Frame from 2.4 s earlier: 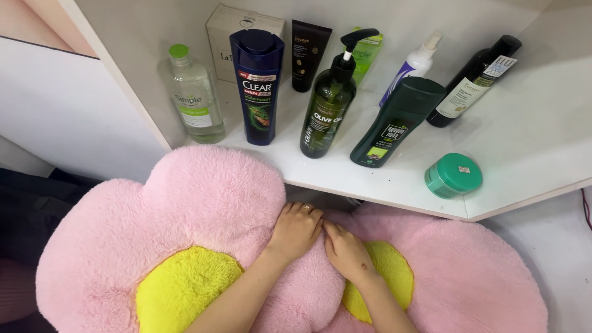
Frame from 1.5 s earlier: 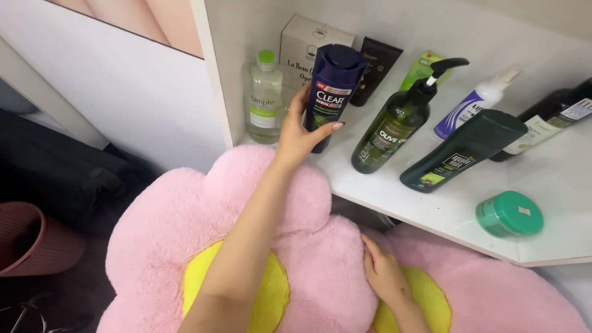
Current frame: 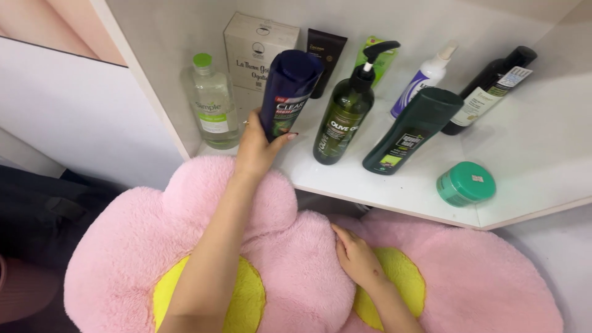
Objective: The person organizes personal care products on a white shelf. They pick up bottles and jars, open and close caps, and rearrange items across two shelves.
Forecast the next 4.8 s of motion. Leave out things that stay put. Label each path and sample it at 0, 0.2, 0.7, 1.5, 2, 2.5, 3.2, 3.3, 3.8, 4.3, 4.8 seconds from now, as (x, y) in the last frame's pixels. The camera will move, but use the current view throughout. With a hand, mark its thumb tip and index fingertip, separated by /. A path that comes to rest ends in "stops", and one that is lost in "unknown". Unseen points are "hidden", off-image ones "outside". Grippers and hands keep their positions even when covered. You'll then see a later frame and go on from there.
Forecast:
navy blue Clear Men shampoo bottle: (286, 102) (273, 106) (466, 223) (457, 151) (465, 151) (463, 151) (456, 148) (462, 148) stops
olive oil pump bottle: (344, 117) (344, 117) (344, 117) (330, 119) (285, 109) (286, 109) (286, 109) (286, 109) (286, 109) (286, 107) (290, 119)
dark green flip-cap shampoo bottle: (411, 133) (411, 133) (411, 133) (411, 133) (411, 133) (414, 133) (355, 125) (356, 125) (361, 129) stops
left hand: (293, 137)/(263, 114) (309, 149)/(276, 121) (434, 251)/(430, 204) (339, 163)/(308, 127) (312, 153)/(269, 125) (410, 172)/(390, 134) (360, 164)/(341, 139) (360, 164)/(341, 139) (348, 160)/(319, 135) (304, 148)/(265, 118) (364, 169)/(333, 130)
right hand: (340, 245)/(333, 225) (336, 243)/(335, 219) (379, 235)/(422, 222) (401, 173)/(452, 166) (405, 172)/(456, 167) (408, 172)/(455, 165) (401, 174)/(444, 167) (404, 173)/(448, 167) (407, 175)/(465, 167) (408, 177)/(461, 166) (398, 210)/(447, 204)

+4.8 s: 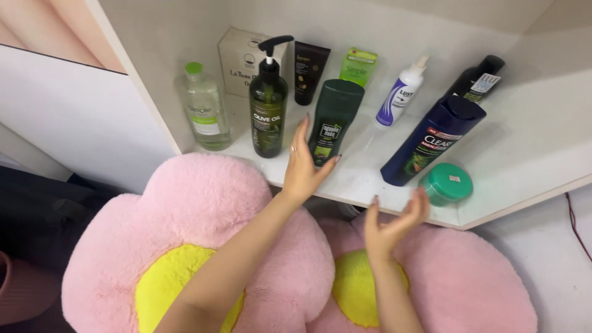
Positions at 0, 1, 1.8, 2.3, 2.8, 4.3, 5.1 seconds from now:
dark green flip-cap shampoo bottle: (333, 123) (351, 201) (351, 211) (346, 221) (345, 220) (330, 199) (329, 198)
left hand: (339, 157)/(310, 121) (361, 211)/(345, 178) (353, 224)/(346, 190) (363, 234)/(349, 198) (362, 235)/(348, 199) (346, 223)/(327, 189) (346, 224)/(327, 187)
right hand: (373, 197)/(415, 187) (346, 202)/(357, 179) (383, 194)/(375, 222) (386, 210)/(370, 234) (384, 213)/(369, 232) (319, 212)/(350, 184) (323, 210)/(328, 195)

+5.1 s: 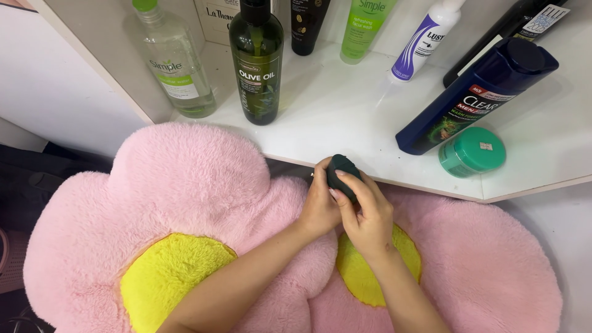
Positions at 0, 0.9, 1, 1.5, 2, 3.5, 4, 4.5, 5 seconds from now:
navy blue Clear Men shampoo bottle: (472, 100) (472, 100) (472, 100) (477, 108) (417, 153) (396, 238) (382, 220) (368, 196) (452, 128)
dark green flip-cap shampoo bottle: (343, 179) (371, 96) (369, 90) (381, 85) stops
left hand: (358, 202)/(336, 160) (369, 142)/(359, 104) (368, 137)/(358, 101) (367, 132)/(336, 83) (441, 188)/(417, 117) (401, 248)/(387, 201) (390, 235)/(370, 187) (373, 217)/(353, 163) (491, 153)/(434, 67)
right hand: (333, 190)/(341, 173) (377, 129)/(419, 88) (403, 137)/(426, 113) (419, 135)/(488, 120) (365, 192)/(384, 170) (467, 169)/(436, 214) (437, 195)/(401, 185) (363, 204)/(374, 161) (502, 166)/(488, 130)

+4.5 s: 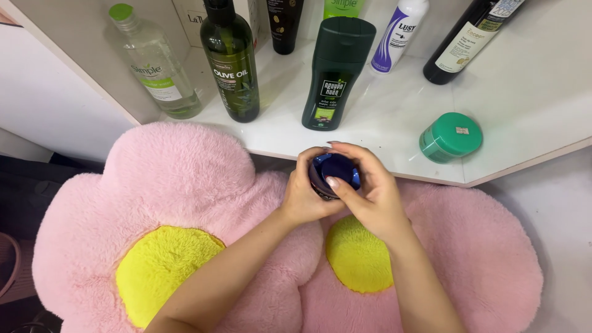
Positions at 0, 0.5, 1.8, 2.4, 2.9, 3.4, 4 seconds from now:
navy blue Clear Men shampoo bottle: (333, 177) (396, 109) (421, 94) (420, 99) (431, 96) stops
dark brown bottle with white label and tag: (468, 40) (468, 40) (479, 23) (517, 20) hidden (350, 211) (338, 213)
left hand: (345, 198)/(324, 150) (431, 129)/(374, 55) (401, 141)/(377, 93) (406, 158)/(377, 96) (420, 210)/(379, 145) (352, 244)/(342, 182) (345, 244)/(350, 208)
right hand: (327, 184)/(334, 144) (445, 141)/(436, 111) outside (510, 4)/outside (566, 171)/outside (392, 145)/(365, 151) (357, 157)/(359, 167)

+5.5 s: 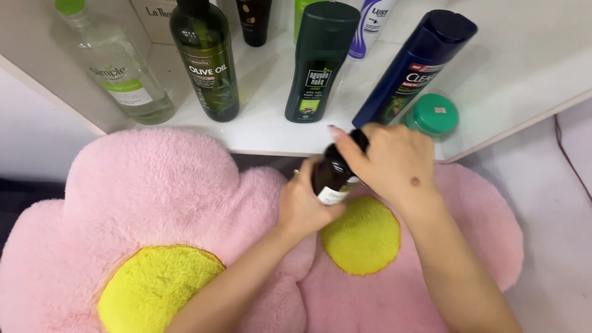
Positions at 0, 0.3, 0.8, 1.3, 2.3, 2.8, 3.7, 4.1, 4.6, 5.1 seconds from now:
dark brown bottle with white label and tag: (334, 178) (318, 175) (316, 199) (314, 169) (309, 173) (305, 172) (311, 179) (317, 184) (323, 189) (322, 188)
left hand: (346, 206)/(323, 159) (331, 197)/(316, 153) (325, 226)/(327, 181) (330, 187)/(301, 144) (325, 192)/(302, 151) (324, 189)/(299, 149) (327, 196)/(304, 157) (331, 201)/(310, 159) (335, 201)/(315, 163) (333, 203)/(316, 160)
right hand: (342, 135)/(375, 156) (309, 134)/(349, 144) (310, 157)/(349, 157) (317, 141)/(349, 137) (306, 153)/(316, 143) (305, 166)/(300, 132) (304, 154)/(316, 138) (399, 137)/(370, 120) (385, 177)/(376, 154) (363, 199)/(342, 175)

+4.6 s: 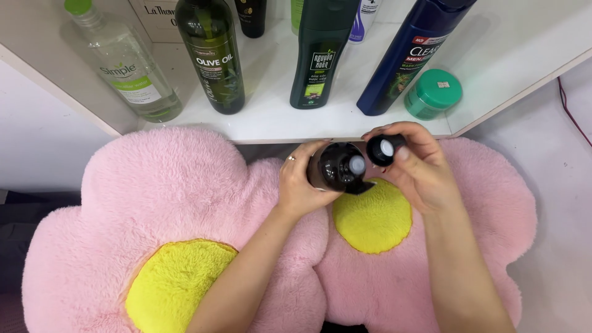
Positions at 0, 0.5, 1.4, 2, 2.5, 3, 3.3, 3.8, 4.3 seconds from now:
dark brown bottle with white label and tag: (335, 168) (335, 165) (331, 163) (329, 161) (323, 157) (346, 190) (349, 189) (348, 202) (357, 182)
left hand: (347, 179)/(326, 143) (346, 181)/(326, 140) (347, 178)/(321, 141) (339, 177)/(318, 137) (337, 172)/(311, 134) (350, 222)/(359, 165) (364, 218)/(357, 171) (357, 227)/(360, 181) (369, 209)/(348, 168)
right hand: (397, 148)/(386, 127) (378, 170)/(356, 148) (352, 153)/(382, 135) (339, 138)/(360, 131) (345, 154)/(322, 125) (357, 155)/(328, 100) (338, 116)/(324, 106) (346, 121)/(329, 109) (356, 115)/(351, 102)

